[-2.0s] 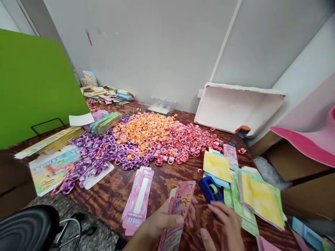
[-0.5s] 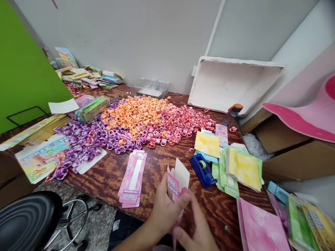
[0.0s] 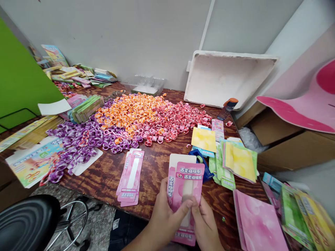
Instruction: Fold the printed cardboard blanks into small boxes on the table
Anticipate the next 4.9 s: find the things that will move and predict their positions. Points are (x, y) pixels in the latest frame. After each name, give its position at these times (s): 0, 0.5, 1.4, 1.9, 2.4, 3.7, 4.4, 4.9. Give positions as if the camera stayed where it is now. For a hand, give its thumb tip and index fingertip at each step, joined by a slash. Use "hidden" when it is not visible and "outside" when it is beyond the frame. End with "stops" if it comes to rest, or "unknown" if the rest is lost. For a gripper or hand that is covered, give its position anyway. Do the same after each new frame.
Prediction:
pink printed cardboard box blank: (186, 199) (188, 199) (188, 198) (189, 208) (188, 196) (183, 228) (173, 244) outside
left hand: (189, 198)/(181, 180) (192, 202)/(191, 192) (184, 189)/(183, 182) (189, 199)/(195, 203) (183, 201)/(184, 198) (172, 199)/(196, 209) (176, 226)/(189, 219) unknown
right hand: (192, 198)/(183, 192) (193, 201)/(189, 192) (192, 212)/(191, 193) (197, 200)/(187, 192) (199, 198)/(188, 201) (195, 219)/(198, 208) (185, 233)/(182, 212) (185, 250)/outside

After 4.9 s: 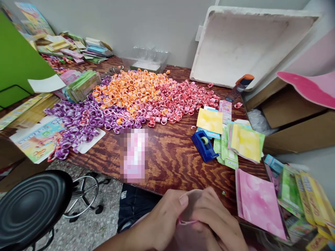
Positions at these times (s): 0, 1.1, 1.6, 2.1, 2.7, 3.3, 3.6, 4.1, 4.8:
pink printed cardboard box blank: (186, 222) (190, 205) (200, 201) (198, 197) (197, 192) (186, 188) (186, 189) (176, 179) (182, 166)
right hand: (195, 220)/(187, 222) (215, 227)/(196, 202) (209, 207)/(208, 187) (206, 202)/(198, 200) (203, 197)/(196, 196) (198, 198)/(199, 187) (194, 196)/(191, 187) (202, 192)/(199, 188) (188, 158)/(192, 150)

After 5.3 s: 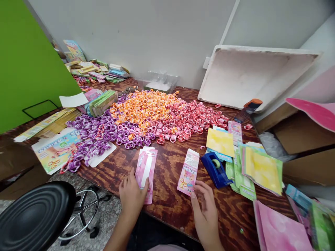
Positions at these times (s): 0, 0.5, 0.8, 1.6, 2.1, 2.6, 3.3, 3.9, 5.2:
pink printed cardboard box blank: (146, 172) (145, 170) (146, 175) (214, 239) outside (195, 229) (226, 227) (213, 205) (203, 202)
left hand: (146, 179)/(134, 170) (146, 180)/(139, 172) (146, 185)/(135, 174) outside/(211, 225) outside/(232, 249) (199, 239)/(192, 203) outside/(197, 197) (212, 244)/(193, 201) outside/(189, 195)
right hand: (193, 194)/(192, 188) (209, 199)/(207, 196) (213, 204)/(211, 198) (233, 217)/(228, 203) outside outside/(197, 231) (227, 240)/(219, 229) (213, 230)/(220, 202) (205, 232)/(200, 204)

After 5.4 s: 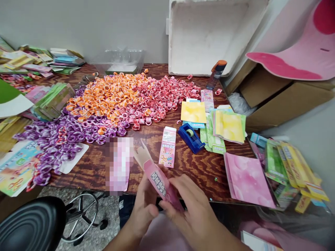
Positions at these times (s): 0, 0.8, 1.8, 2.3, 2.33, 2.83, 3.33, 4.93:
pink printed cardboard box blank: (159, 181) (152, 172) (173, 225) (175, 218) (176, 217) (173, 212) (169, 222) (161, 215)
left hand: (152, 208)/(162, 170) (161, 194)/(153, 161) unknown
right hand: (163, 202)/(163, 185) (168, 194)/(162, 181) (186, 235)/(167, 215) (198, 214)/(181, 196) (206, 202)/(186, 184) (174, 204)/(168, 203) (176, 218)/(161, 211) (167, 208)/(161, 204)

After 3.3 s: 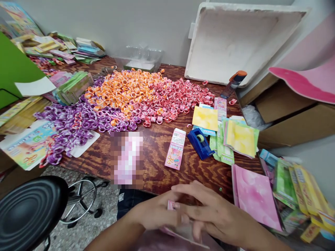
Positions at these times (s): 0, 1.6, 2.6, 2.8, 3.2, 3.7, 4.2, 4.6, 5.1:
pink printed cardboard box blank: (181, 222) (171, 213) (178, 214) (177, 213) (178, 205) (178, 188) (182, 195) (183, 196) (183, 187)
left hand: (190, 226)/(203, 211) (172, 177)/(181, 198) (178, 219)/(186, 196) (179, 219)/(188, 194) (188, 221)/(193, 184) (176, 181)/(190, 179) (183, 182)/(194, 184) (190, 186)/(195, 188) (187, 176)/(192, 181)
right hand: (188, 219)/(172, 209) (176, 208)/(170, 202) (186, 215)/(190, 191) (192, 207)/(190, 200) (191, 207)/(191, 192) (192, 196)/(185, 201) (195, 201)/(189, 202) (195, 202)/(195, 221) (189, 185)/(186, 194)

